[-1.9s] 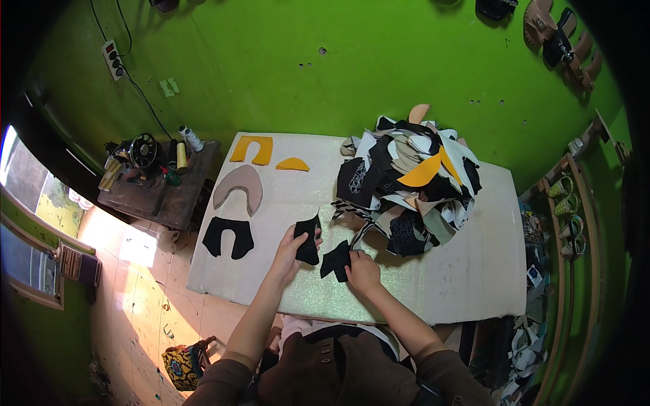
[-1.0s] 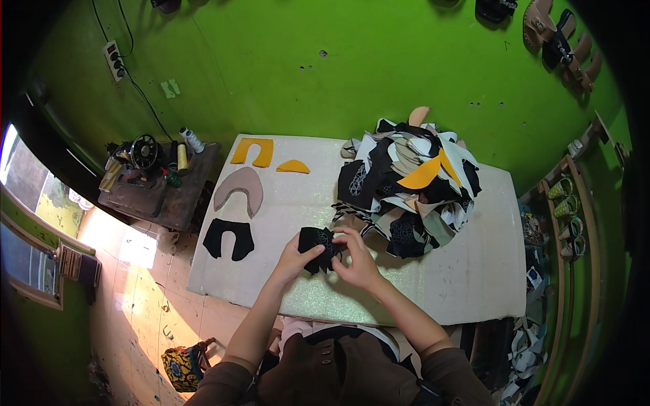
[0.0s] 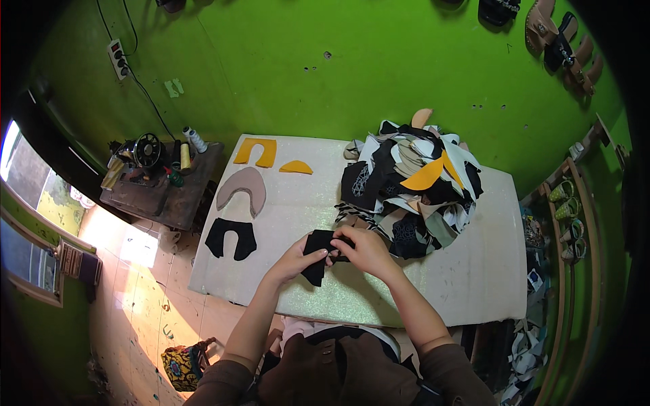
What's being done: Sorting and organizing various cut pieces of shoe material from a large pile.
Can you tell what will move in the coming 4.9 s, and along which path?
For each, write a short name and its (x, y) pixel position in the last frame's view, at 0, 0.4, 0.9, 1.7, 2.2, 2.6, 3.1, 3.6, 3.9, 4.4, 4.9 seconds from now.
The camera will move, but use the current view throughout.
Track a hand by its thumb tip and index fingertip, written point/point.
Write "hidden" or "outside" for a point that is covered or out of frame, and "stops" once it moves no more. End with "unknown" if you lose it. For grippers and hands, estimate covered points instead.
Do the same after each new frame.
black U-shaped fabric piece: (315, 266) (304, 273) (295, 272) hidden hidden hidden hidden hidden hidden hidden hidden
black U-shaped fabric piece: (320, 244) (321, 246) (314, 246) (251, 239) (240, 236) (243, 237) stops
left hand: (325, 249)/(330, 239) (319, 244)/(326, 248) (309, 247)/(316, 244) (239, 227)/(251, 236) (223, 222)/(226, 234) (226, 239)/(224, 247) (225, 238)/(222, 231) (240, 242)/(241, 224) (237, 239)/(239, 225) (241, 251)/(241, 230) (227, 243)/(222, 227)
right hand: (334, 243)/(337, 239) (330, 255)/(332, 234) (321, 256)/(318, 232) (262, 243)/(262, 225) (250, 241)/(252, 236) (257, 245)/(260, 235) (256, 235)/(259, 225) (247, 239)/(246, 225) (245, 238)/(244, 226) (244, 249)/(248, 228) (259, 248)/(272, 234)

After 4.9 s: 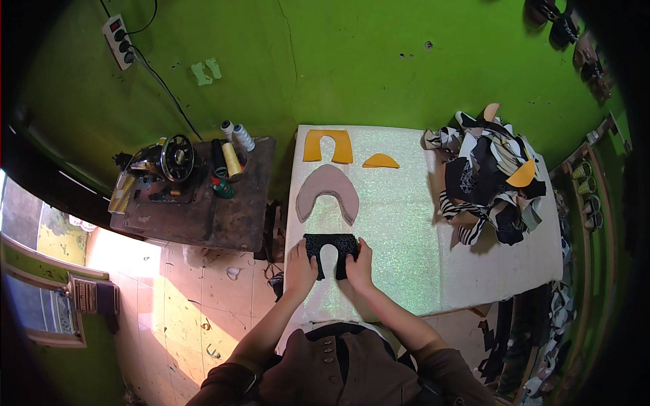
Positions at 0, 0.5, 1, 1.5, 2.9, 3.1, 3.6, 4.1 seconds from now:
black U-shaped fabric piece: (331, 242) (325, 242) (312, 242) stops
black patterned U-shaped fabric piece: (462, 179) (462, 179) (462, 179) (462, 179) (461, 179) (466, 201) (469, 221) (475, 206)
black patterned U-shaped fabric piece: (508, 225) (508, 225) (508, 225) (508, 225) (506, 230) (490, 224) (488, 239) (513, 211)
left hand: (313, 258)/(302, 239) (304, 254)/(298, 232) (354, 257)/(359, 237) (446, 203)/(463, 180) (467, 162)/(473, 165) (475, 193)/(476, 190) (475, 222)/(477, 213) (483, 199)/(483, 194)
right hand: (350, 255)/(361, 237) (344, 252)/(347, 233) (357, 265)/(355, 253) (470, 204)/(465, 187) (504, 211)/(503, 201) (493, 241)/(491, 227) (492, 243)/(488, 231) (532, 203)/(527, 190)

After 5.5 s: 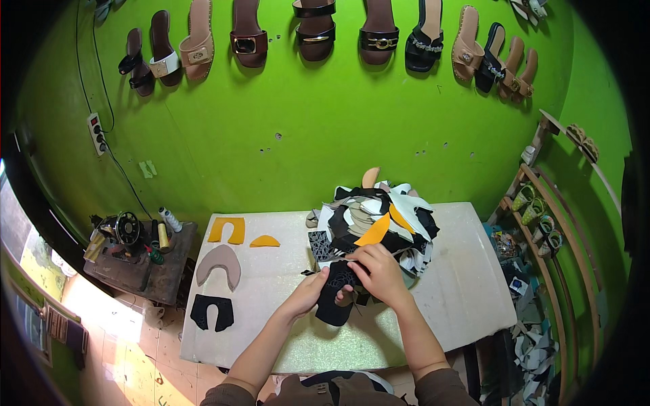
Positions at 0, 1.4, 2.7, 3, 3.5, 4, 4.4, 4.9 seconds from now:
black patterned U-shaped fabric piece: (331, 302) (306, 281) (215, 312) hidden hidden hidden hidden hidden
black patterned U-shaped fabric piece: (340, 281) (332, 258) (222, 295) (208, 297) (206, 302) (218, 305) stops
left hand: (325, 265)/(346, 276) (299, 259)/(319, 261) (221, 297)/(225, 294) (201, 297)/(209, 299) (199, 305)/(204, 306) (207, 311)/(202, 304) (221, 315)/(218, 295) (222, 314)/(221, 302)
right hand: (350, 267)/(353, 262) (357, 263)/(358, 259) (233, 303)/(227, 284) (224, 306)/(224, 297) (219, 306)/(219, 299) (238, 310)/(243, 298) (225, 314)/(222, 298) (229, 313)/(227, 301)

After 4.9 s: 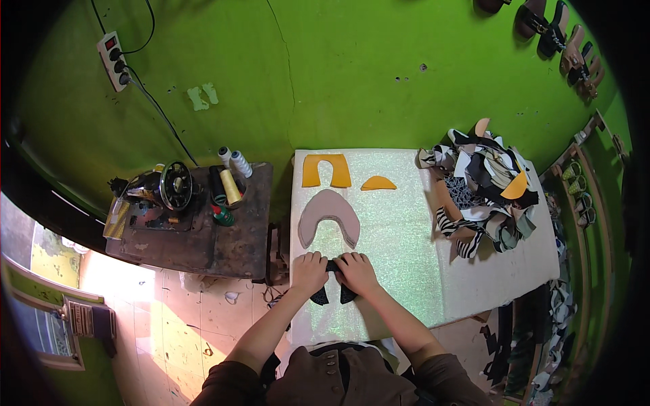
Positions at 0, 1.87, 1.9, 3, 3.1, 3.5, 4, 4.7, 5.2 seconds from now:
black U-shaped fabric piece: hidden hidden hidden hidden hidden (488, 178) (488, 178) (488, 178) (492, 195)
left hand: (326, 275)/(324, 262) (325, 270)/(317, 255) (324, 270)/(317, 254) (407, 265)/(402, 248) (422, 262)/(417, 248) (458, 254)/(459, 241) (476, 211)/(478, 200) (477, 199)/(474, 190) (486, 202)/(488, 180)
right hand: (339, 274)/(337, 260) (338, 268)/(339, 251) (338, 268)/(339, 252) (402, 270)/(405, 269) (415, 270)/(418, 270) (456, 263)/(456, 258) (492, 209)/(493, 201) (493, 197)/(491, 195) (508, 199)/(502, 194)

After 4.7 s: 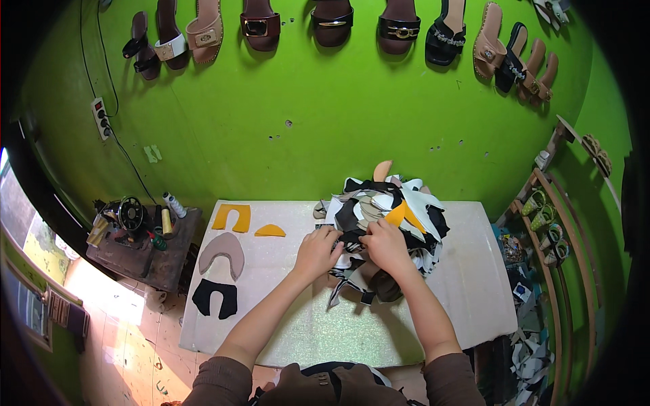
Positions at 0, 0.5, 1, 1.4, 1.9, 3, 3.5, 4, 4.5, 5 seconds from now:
black U-shaped fabric piece: (348, 221) (356, 241) (348, 231) (342, 239) (332, 236) (329, 234) (323, 262) (322, 275) (296, 278) hidden
black patterned U-shaped fabric piece: hidden hidden hidden hidden hidden (395, 218) (340, 250) (329, 254) (317, 260) (263, 243)
left hand: (342, 246)/(339, 236) (344, 248)/(346, 224) (349, 229)/(352, 223) (340, 225)/(344, 224) (309, 232)/(317, 227) (325, 218)/(340, 222) (307, 219)/(339, 231) (336, 255)/(341, 258) (303, 250)/(306, 259) (248, 244)/(257, 246)
right hand: (367, 243)/(365, 241) (368, 244)/(366, 239) (350, 243)/(350, 234) (346, 244)/(346, 218) (355, 248)/(356, 244) (409, 219)/(411, 218) (348, 265)/(340, 255) (336, 248)/(336, 230) (328, 265)/(324, 261) (291, 261)/(283, 245)

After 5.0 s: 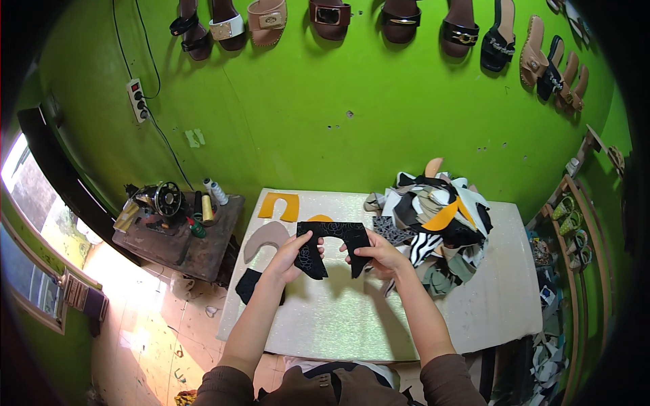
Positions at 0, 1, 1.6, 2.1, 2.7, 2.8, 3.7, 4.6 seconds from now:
black patterned U-shaped fabric piece: (332, 231) (266, 280) (263, 276) (266, 271) (265, 277) stops
zebra-striped fabric piece: (425, 246) (425, 246) (425, 246) (425, 246) (425, 246) (425, 246) (425, 246) (401, 257)
left hand: (311, 233)/(319, 234) (252, 285)/(254, 282) (267, 292)/(269, 273) (270, 295)/(273, 278) (267, 296)/(264, 277) (268, 297)/(266, 278) (380, 265)/(384, 249) (403, 264)/(403, 261)
right hand: (356, 251)/(346, 235) (290, 293)/(288, 283) (274, 289)/(275, 273) (275, 294)/(276, 277) (273, 294)/(281, 278) (276, 290)/(283, 275) (393, 282)/(391, 270) (406, 271)/(407, 255)

